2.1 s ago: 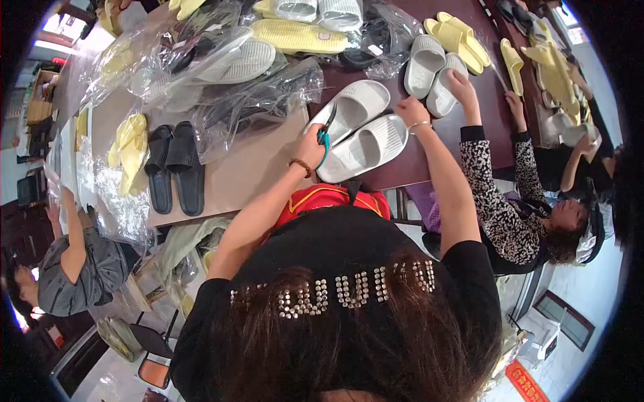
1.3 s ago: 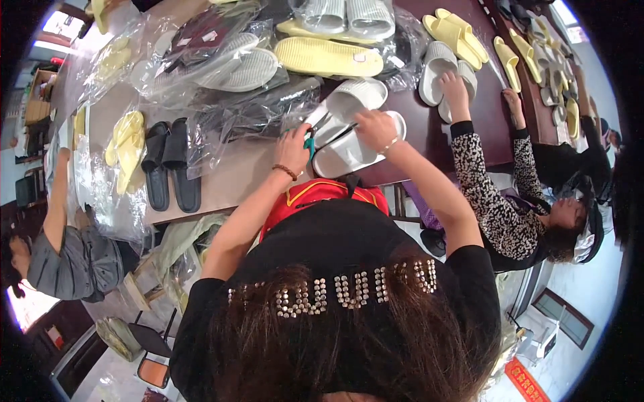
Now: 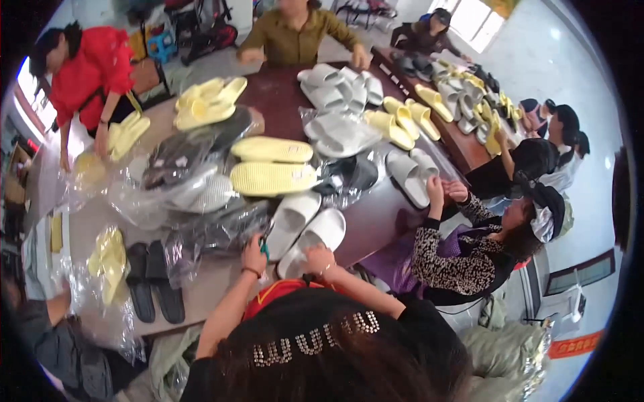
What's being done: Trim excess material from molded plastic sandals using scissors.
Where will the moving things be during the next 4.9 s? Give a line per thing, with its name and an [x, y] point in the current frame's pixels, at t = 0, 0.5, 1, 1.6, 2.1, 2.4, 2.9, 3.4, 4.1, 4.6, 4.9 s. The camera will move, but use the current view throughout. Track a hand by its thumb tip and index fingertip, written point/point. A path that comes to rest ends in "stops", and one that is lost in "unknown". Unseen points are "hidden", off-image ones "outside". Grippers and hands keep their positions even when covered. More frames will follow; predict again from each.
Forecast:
teal-handled scissors: [264, 244] [263, 261] [269, 255] [270, 221] [285, 248] [254, 217] [291, 253] [281, 259] [295, 243] [290, 238] [304, 242]
light gray slide sandal: [290, 224] [285, 234] [316, 230] [310, 234] [311, 253] [306, 258] [308, 252] [308, 254] [320, 226] [316, 234] [325, 221]
light gray slide sandal: [314, 241] [315, 250] [350, 219] [334, 210] [334, 230] [328, 235] [329, 228] [328, 232] [357, 200] [350, 209] [358, 198]
left hand: [260, 249]/[260, 234] [261, 267]/[259, 255] [281, 258]/[273, 242] [281, 225]/[269, 211] [291, 254]/[283, 239] [268, 221]/[262, 210] [301, 259]/[292, 246] [291, 264]/[281, 251] [308, 247]/[303, 228] [301, 241]/[295, 226] [303, 233]/[322, 231]
right hand: [300, 262]/[304, 252] [296, 251]/[307, 251] [333, 230]/[340, 231] [333, 227]/[343, 215] [326, 247]/[327, 241] [311, 258]/[322, 248] [313, 248]/[328, 236] [318, 245]/[324, 244] [346, 225]/[353, 225] [342, 231]/[345, 230] [354, 226]/[356, 224]

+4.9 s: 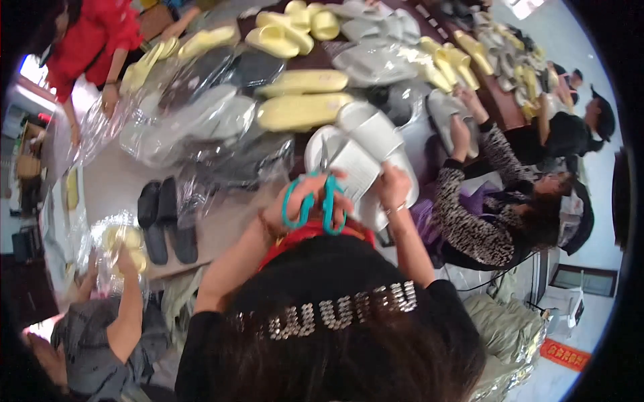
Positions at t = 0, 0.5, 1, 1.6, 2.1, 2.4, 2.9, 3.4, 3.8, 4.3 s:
teal-handled scissors: [320, 191] [313, 200] [312, 209] [293, 205] [296, 207] [298, 211] [294, 206] [299, 200] stops
light gray slide sandal: [344, 169] [316, 179] [306, 180] [302, 216] [308, 221] [310, 227] [311, 222] [319, 213] [316, 221] [317, 220]
light gray slide sandal: [380, 147] [353, 159] [344, 162] [318, 175] [324, 185] stops
left hand: [320, 180]/[341, 179] [316, 189]/[328, 186] [319, 200]/[324, 190] [301, 200]/[302, 190] [306, 203]/[302, 195] [305, 215]/[299, 200] [302, 218]/[290, 196] [305, 213]/[294, 192] [300, 213]/[294, 197] [300, 210]/[295, 194]
right hand: [374, 178]/[378, 175] [342, 179]/[350, 179] [333, 181]/[339, 181] [310, 207]/[310, 205] [319, 212]/[320, 212] [319, 218]/[321, 216] [315, 217]/[319, 213] [317, 203]/[320, 201] stops

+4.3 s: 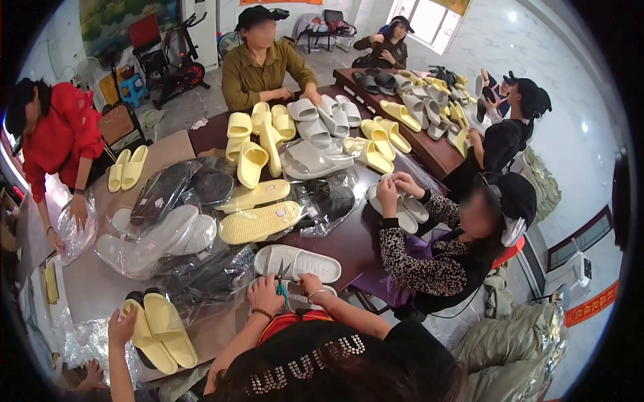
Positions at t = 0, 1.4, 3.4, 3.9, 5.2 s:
teal-handled scissors: [280, 283] [274, 280] [258, 313] [270, 307] [209, 275]
light gray slide sandal: [298, 294] [298, 287] [366, 188] [391, 162] [371, 180]
light gray slide sandal: [298, 264] [298, 264] [376, 174] [409, 157] [397, 179]
yellow slide sandal: [147, 337] [147, 337] [147, 337] [147, 337] [168, 285]
yellow slide sandal: [170, 330] [170, 330] [170, 330] [170, 330] [227, 270]
left hand: [280, 289]/[273, 276] [277, 288]/[267, 273] [264, 311]/[262, 298] [276, 297]/[268, 288] [205, 269]/[197, 261]
right hand: [297, 276]/[299, 277] [289, 274]/[292, 274] [378, 174]/[370, 164] [391, 142]/[389, 142] [270, 292]/[265, 242]

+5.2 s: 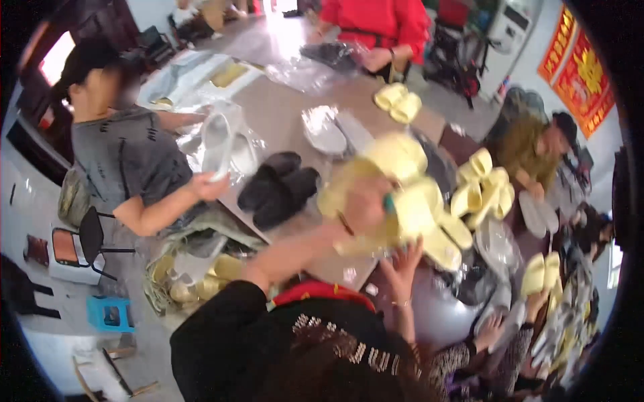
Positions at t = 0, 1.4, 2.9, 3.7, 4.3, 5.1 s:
teal-handled scissors: [388, 203] [404, 220] [402, 258] [406, 259] [380, 237] [356, 221]
yellow slide sandal: [367, 171] [395, 267] [408, 266] [405, 254] [379, 249] [356, 253]
yellow slide sandal: [397, 216] [424, 275] [441, 275] [443, 274] [411, 246] [389, 241]
left hand: [392, 197]/[395, 188] [406, 228]/[406, 213] [411, 258]/[416, 259] [417, 256]/[420, 267] [382, 238]/[388, 222] [358, 233]/[361, 215]
right hand: [383, 261]/[422, 237] [408, 276]/[418, 272] [421, 286]/[428, 276] [421, 287]/[430, 275] [398, 252]/[402, 251] [374, 241]/[374, 243]

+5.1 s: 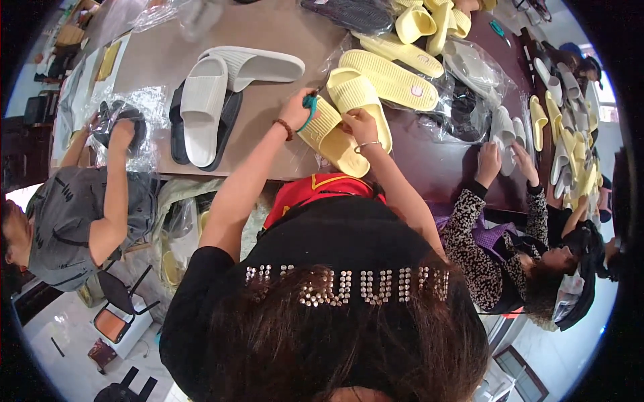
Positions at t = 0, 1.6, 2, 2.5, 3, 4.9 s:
teal-handled scissors: [310, 103] [288, 65] [195, 62] [323, 87] [292, 75] [303, 162]
yellow slide sandal: [330, 137] [323, 97] [245, 73] [328, 117] [340, 107] [498, 164]
yellow slide sandal: [360, 107] [399, 91] [405, 115] [362, 81] [377, 79] [516, 151]
light gray slide sandal: [203, 109] [203, 109] [203, 109] [203, 109] [203, 109] [249, 107]
light gray slide sandal: [255, 66] [255, 66] [255, 66] [255, 66] [255, 66] [309, 61]
pair of black slide sandals: [206, 126] [206, 126] [206, 126] [206, 126] [206, 126] [307, 111]
left hand: [320, 114]/[313, 93] [298, 78]/[285, 51] [214, 65]/[197, 52] [327, 90]/[323, 69] [308, 73]/[296, 62] [293, 168]/[300, 151]
right hand: [343, 114]/[344, 116] [394, 85]/[390, 84] [402, 119]/[400, 114] [357, 98]/[369, 85] [374, 98]/[391, 85] [478, 151]/[480, 147]

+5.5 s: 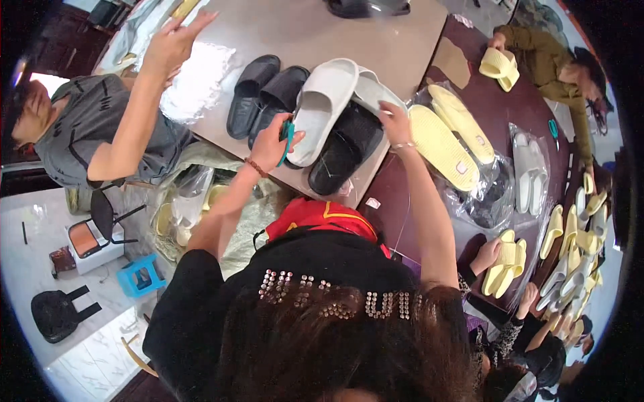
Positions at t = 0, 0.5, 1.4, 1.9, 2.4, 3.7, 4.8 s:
teal-handled scissors: [289, 131] [299, 113] [316, 127] [344, 143] [303, 136] [397, 96] [192, 56]
light gray slide sandal: [322, 111] [324, 115] [334, 141] [365, 160] [345, 135] [360, 163] [360, 163]
light gray slide sandal: [376, 93] [376, 95] [376, 136] [421, 176] [387, 146] [399, 170] [399, 170]
bagged pair of yellow sandals: [451, 138] [451, 138] [451, 138] [451, 138] [451, 138] [447, 137] [236, 35]
bagged pair of black sandals: [487, 195] [487, 195] [487, 195] [487, 195] [487, 195] [479, 176] [315, 16]
left hand: [301, 135]/[290, 119] [306, 113]/[297, 102] [314, 126]/[307, 115] [337, 141]/[340, 134] [312, 136]/[300, 118] [405, 105]/[393, 84] [204, 51]/[190, 50]
right hand: [382, 112]/[382, 103] [366, 92]/[369, 93] [394, 125]/[383, 123] [392, 182]/[391, 179] [355, 141]/[367, 136] [477, 199]/[470, 195] [327, 46]/[326, 49]

